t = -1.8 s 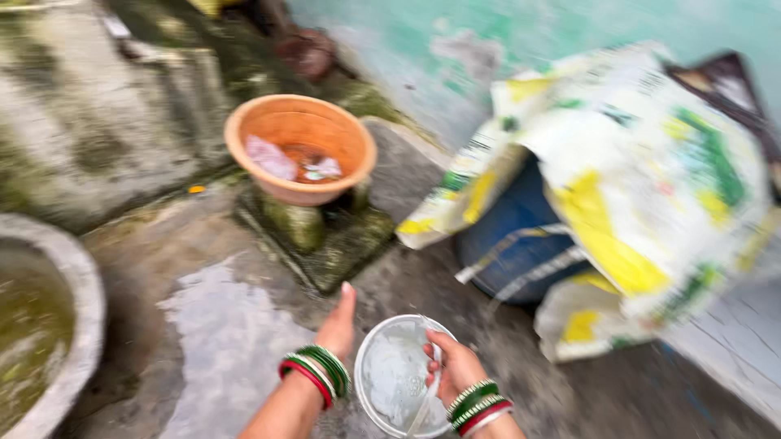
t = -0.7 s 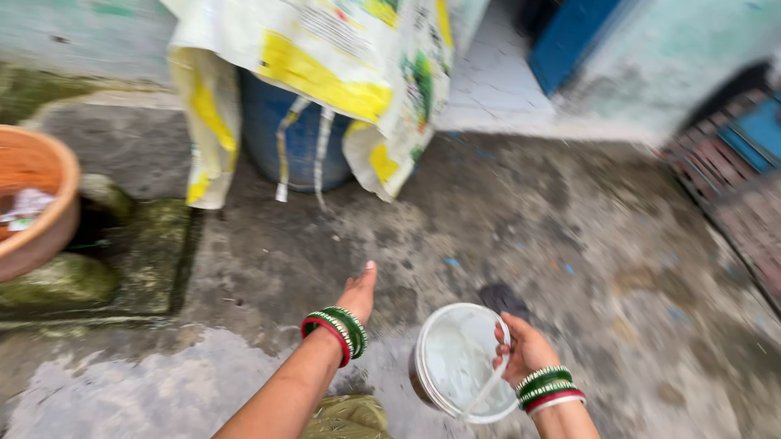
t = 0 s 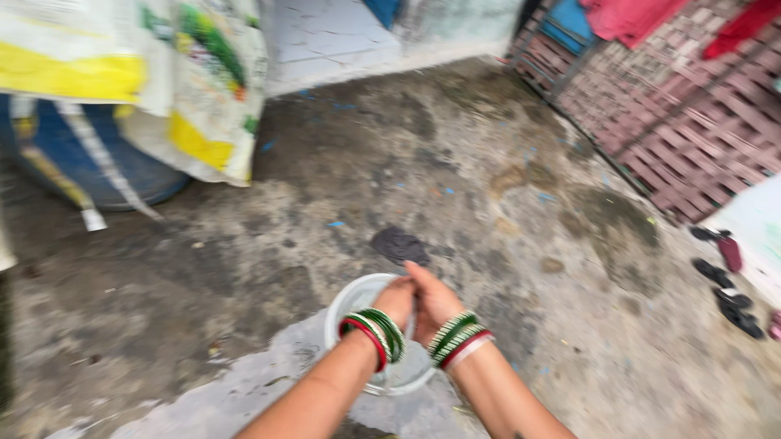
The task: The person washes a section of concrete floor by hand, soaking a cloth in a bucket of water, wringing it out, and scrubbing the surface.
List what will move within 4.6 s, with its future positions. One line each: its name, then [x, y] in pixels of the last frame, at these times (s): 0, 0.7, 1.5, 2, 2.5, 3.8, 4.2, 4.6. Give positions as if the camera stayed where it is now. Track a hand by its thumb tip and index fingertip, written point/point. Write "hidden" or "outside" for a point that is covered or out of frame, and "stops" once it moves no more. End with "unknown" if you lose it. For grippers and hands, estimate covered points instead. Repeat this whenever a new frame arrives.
white and maroon plastic bucket: [381, 334] [443, 247] [464, 198] [523, 178] [533, 152] [499, 116] [481, 111] [447, 115]
left hand: [413, 280]/[418, 279] [463, 185]/[470, 199] [493, 154]/[498, 161] [543, 132]/[542, 145] [553, 108]/[555, 119] [502, 84]/[499, 87] [484, 82]/[482, 85] [455, 94]/[451, 96]
right hand: [411, 265]/[393, 282] [468, 168]/[451, 180] [491, 139]/[479, 149] [536, 123]/[522, 141] [554, 94]/[541, 105] [505, 70]/[498, 84] [484, 73]/[478, 85] [453, 83]/[449, 91]

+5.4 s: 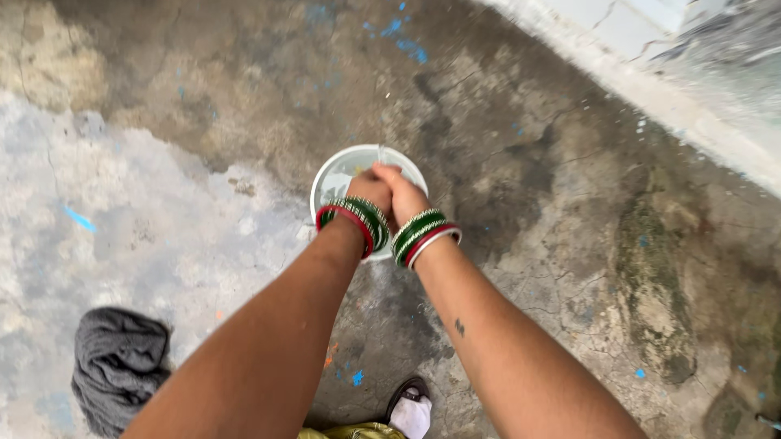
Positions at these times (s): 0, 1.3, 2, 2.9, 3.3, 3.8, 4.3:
white and maroon plastic bucket: [369, 202] [316, 212] [226, 234] stops
dark grey cloth: [120, 370] [120, 370] [120, 370] [47, 364] [90, 263] [266, 142] [280, 147]
left hand: [394, 173]/[399, 165] [317, 199]/[308, 175] [167, 333]/[139, 321] outside outside [172, 141]/[183, 95] [261, 170]/[258, 145]
right hand: [380, 163]/[364, 172] [385, 190]/[398, 164] [216, 296]/[204, 271] outside [31, 227]/[56, 180] [297, 121]/[304, 92] [300, 185]/[306, 165]

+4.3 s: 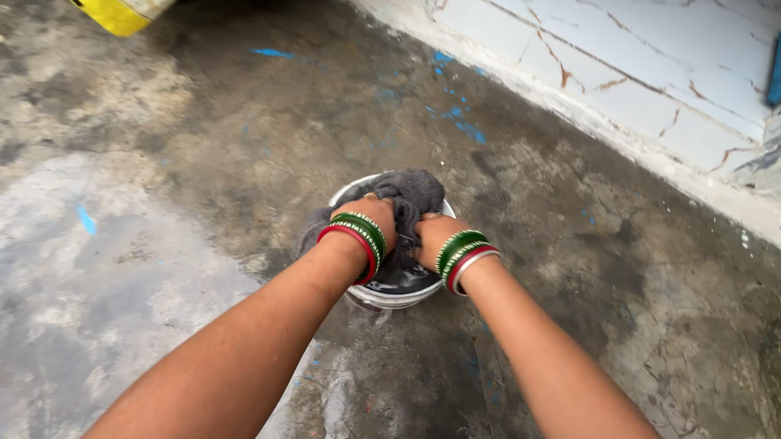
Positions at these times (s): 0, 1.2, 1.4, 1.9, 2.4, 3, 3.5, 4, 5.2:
dark grey cloth: [397, 219] [389, 227] [383, 216] [377, 210] [377, 229] [376, 230] [403, 240] [392, 219] [403, 231]
left hand: [385, 226]/[385, 207] [380, 271]/[379, 261] [378, 274]/[377, 266] [377, 272]/[377, 266] [380, 277]/[378, 278] [328, 243]/[320, 219] [380, 244]/[382, 227] [372, 273]/[372, 267] [370, 228]/[375, 199]
right hand: [413, 254]/[420, 238] [417, 234]/[417, 220] [398, 262]/[390, 250] [409, 269]/[407, 256] [397, 251]/[389, 227] [410, 265]/[408, 256] [413, 257]/[408, 230] [394, 256]/[396, 255] [410, 221]/[408, 202]

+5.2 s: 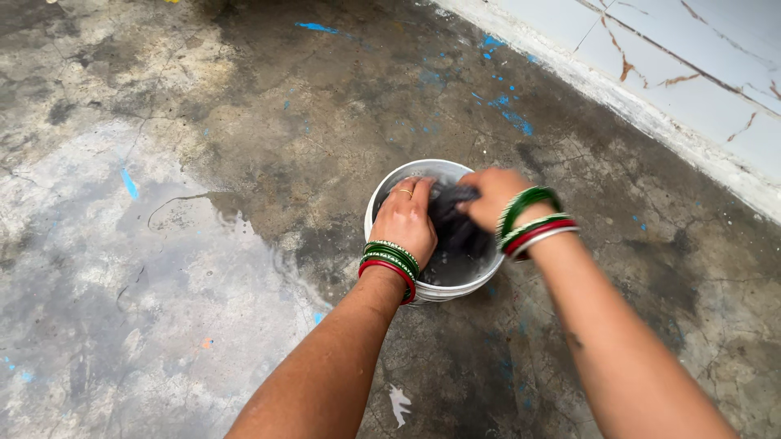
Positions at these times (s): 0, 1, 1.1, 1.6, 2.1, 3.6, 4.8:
dark grey cloth: [449, 217] [444, 241] [443, 234] [464, 214] [469, 201] [515, 153] [476, 201]
left hand: [420, 211]/[428, 181] [428, 216]/[431, 186] [429, 216]/[432, 187] [431, 206]/[424, 166] [419, 194]/[415, 157] [471, 212]/[446, 184] [444, 184]/[480, 185]
right hand: [462, 207]/[460, 187] [432, 244]/[427, 227] [429, 246]/[423, 232] [485, 163]/[472, 147] [487, 150]/[474, 139] [610, 92]/[594, 62] [560, 196]/[518, 187]

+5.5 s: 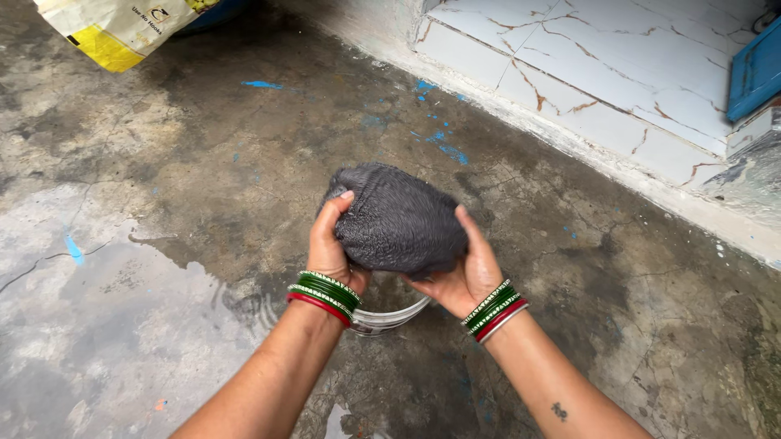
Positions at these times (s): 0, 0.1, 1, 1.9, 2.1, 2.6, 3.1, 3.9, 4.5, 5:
white and maroon plastic bucket: [381, 290] [381, 290] [381, 290] [381, 290] [381, 290] [381, 290] [337, 260] outside [47, 381] [47, 381]
dark grey cloth: [397, 222] [387, 220] [410, 241] [392, 263] [393, 254] [476, 225] [459, 261] [417, 274] [347, 316] [382, 256]
left hand: [347, 193]/[369, 189] [353, 190]/[360, 184] [368, 203]/[391, 210] [412, 241]/[420, 247] [430, 227]/[431, 232] [428, 180]/[406, 172] [285, 228]/[284, 217] [29, 290]/outside [361, 289]/[366, 247] [344, 267]/[371, 247]
right hand: [464, 208]/[431, 222] [465, 216]/[442, 236] [446, 225]/[425, 217] [391, 302]/[380, 280] [385, 306]/[377, 284] [503, 235]/[491, 219] [468, 231]/[472, 190] [432, 236]/[407, 198] [397, 237]/[319, 195] [405, 341]/[371, 299]

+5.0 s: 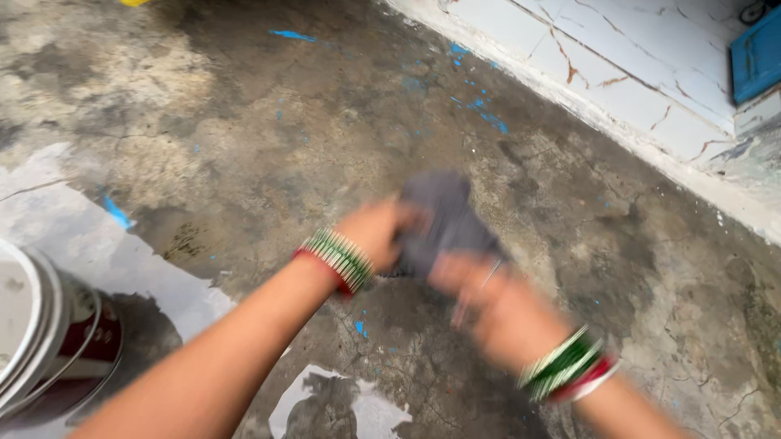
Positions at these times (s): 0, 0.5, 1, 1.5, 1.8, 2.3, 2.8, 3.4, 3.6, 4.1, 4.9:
dark grey cloth: [442, 229] [425, 309] [625, 394] [391, 244] [578, 307] [546, 228] [316, 185] [330, 323] [381, 338] [355, 417] outside
left hand: [396, 240]/[425, 220] [370, 273]/[359, 249] [375, 269]/[356, 237] [364, 268]/[349, 235] [372, 274]/[355, 243] [375, 272]/[358, 239] [304, 249]/[286, 219] [314, 292]/[284, 284] [344, 268]/[332, 268] [361, 350]/[358, 338] [445, 372]/[442, 341]
right hand: [470, 317]/[435, 274] [401, 295]/[399, 272] [575, 361]/[606, 356] [375, 233]/[373, 208] [567, 300]/[584, 284] [510, 192]/[526, 193] [276, 232]/[270, 204] [361, 335]/[372, 306] [414, 314]/[428, 293] [350, 403]/[379, 352] [379, 434]/[433, 383]

